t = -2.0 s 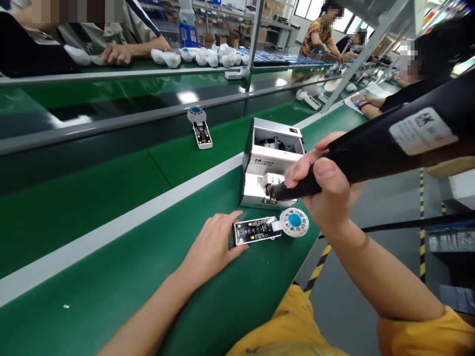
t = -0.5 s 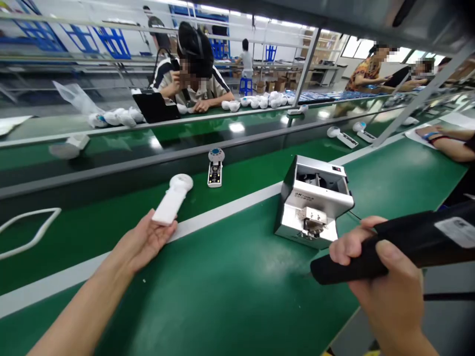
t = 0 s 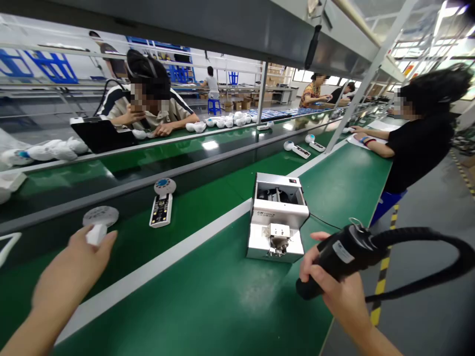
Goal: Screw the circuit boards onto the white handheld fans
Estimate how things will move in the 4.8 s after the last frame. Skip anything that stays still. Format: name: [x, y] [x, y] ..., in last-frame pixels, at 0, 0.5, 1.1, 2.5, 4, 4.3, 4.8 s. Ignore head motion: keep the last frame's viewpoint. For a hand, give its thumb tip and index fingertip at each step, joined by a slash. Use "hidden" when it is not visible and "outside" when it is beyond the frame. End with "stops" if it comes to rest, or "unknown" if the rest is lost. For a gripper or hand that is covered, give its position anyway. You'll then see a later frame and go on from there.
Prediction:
black electric screwdriver: [335, 261] [332, 261] [411, 240] [317, 234] [357, 292] [354, 233] [326, 251]
white handheld fan: [98, 227] [77, 247] [77, 247] hidden hidden hidden hidden
white handheld fan: [163, 202] [165, 214] [280, 288] [274, 288] [272, 288] [277, 286] [277, 287]
left hand: [116, 230]/[99, 230] [157, 224]/[153, 222] [259, 302]/[264, 272] [265, 303]/[264, 272] [263, 306]/[264, 271] [251, 304]/[253, 278] [260, 302]/[259, 275]
right hand: [312, 258]/[316, 237] [305, 266]/[313, 244] [364, 243]/[360, 217] [276, 250]/[281, 235] [302, 306]/[301, 266] [315, 228]/[326, 215] [280, 267]/[282, 241]

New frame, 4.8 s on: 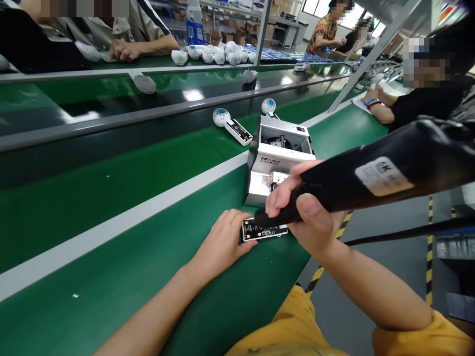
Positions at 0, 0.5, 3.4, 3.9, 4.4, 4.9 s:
black electric screwdriver: [364, 178] [301, 173] [335, 207] [314, 198] [394, 185] [470, 147]
white handheld fan: [272, 227] [269, 228] outside [96, 132] hidden hidden
white handheld fan: [231, 126] [231, 126] [231, 126] [260, 175] [289, 224] [296, 222]
left hand: [252, 240]/[252, 220] [255, 240]/[252, 219] [74, 189]/[33, 187] unknown
right hand: [300, 198]/[299, 176] [246, 197]/[256, 182] [312, 203]/[314, 193] [293, 202]/[292, 187] [348, 189]/[353, 173] [364, 158]/[366, 143]

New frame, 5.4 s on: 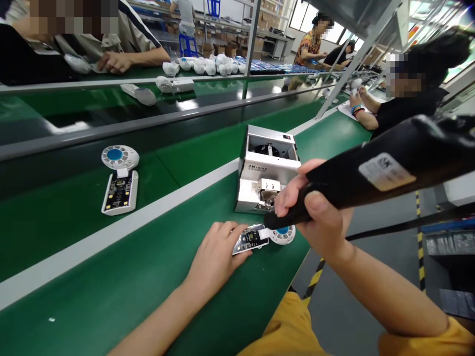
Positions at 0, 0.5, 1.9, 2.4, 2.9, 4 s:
black electric screwdriver: [365, 174] [323, 184] hidden [342, 225] hidden [295, 183]
right hand: [304, 189]/[302, 170] [275, 201]/[280, 186] unknown

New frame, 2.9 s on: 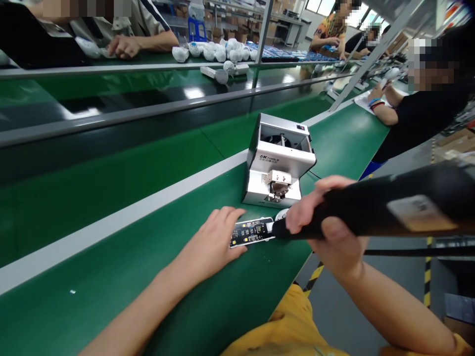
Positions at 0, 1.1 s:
left hand: [243, 244]/[246, 218] [253, 241]/[248, 223]

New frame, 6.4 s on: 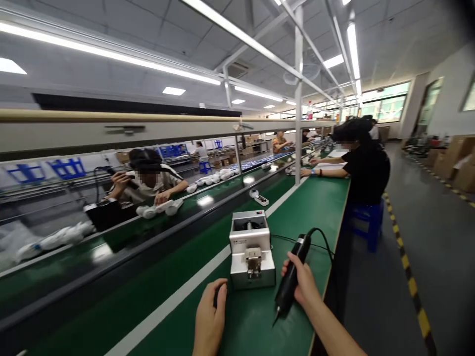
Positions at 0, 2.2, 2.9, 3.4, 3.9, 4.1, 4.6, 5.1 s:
black electric screwdriver: hidden hidden [292, 273] [294, 267] [284, 218] [278, 215] [268, 217] [268, 239]
white handheld fan: [258, 197] [235, 213] [232, 252] [228, 320] [274, 321] [278, 320] [279, 319] [279, 325]
left hand: [224, 284]/[228, 283] [245, 219]/[239, 216] unknown

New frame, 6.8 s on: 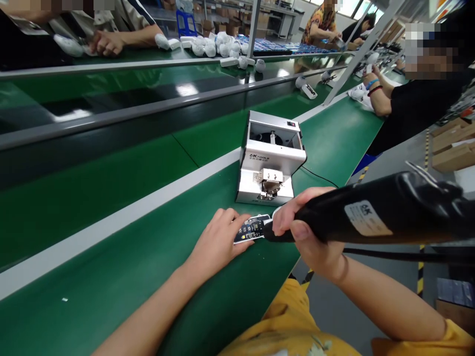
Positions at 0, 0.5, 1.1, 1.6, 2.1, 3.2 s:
black electric screwdriver: [364, 216] [363, 223] [362, 234] [355, 206] [389, 142] [299, 168]
white handheld fan: [260, 226] [260, 228] [261, 227] [262, 226] [270, 223] [265, 226]

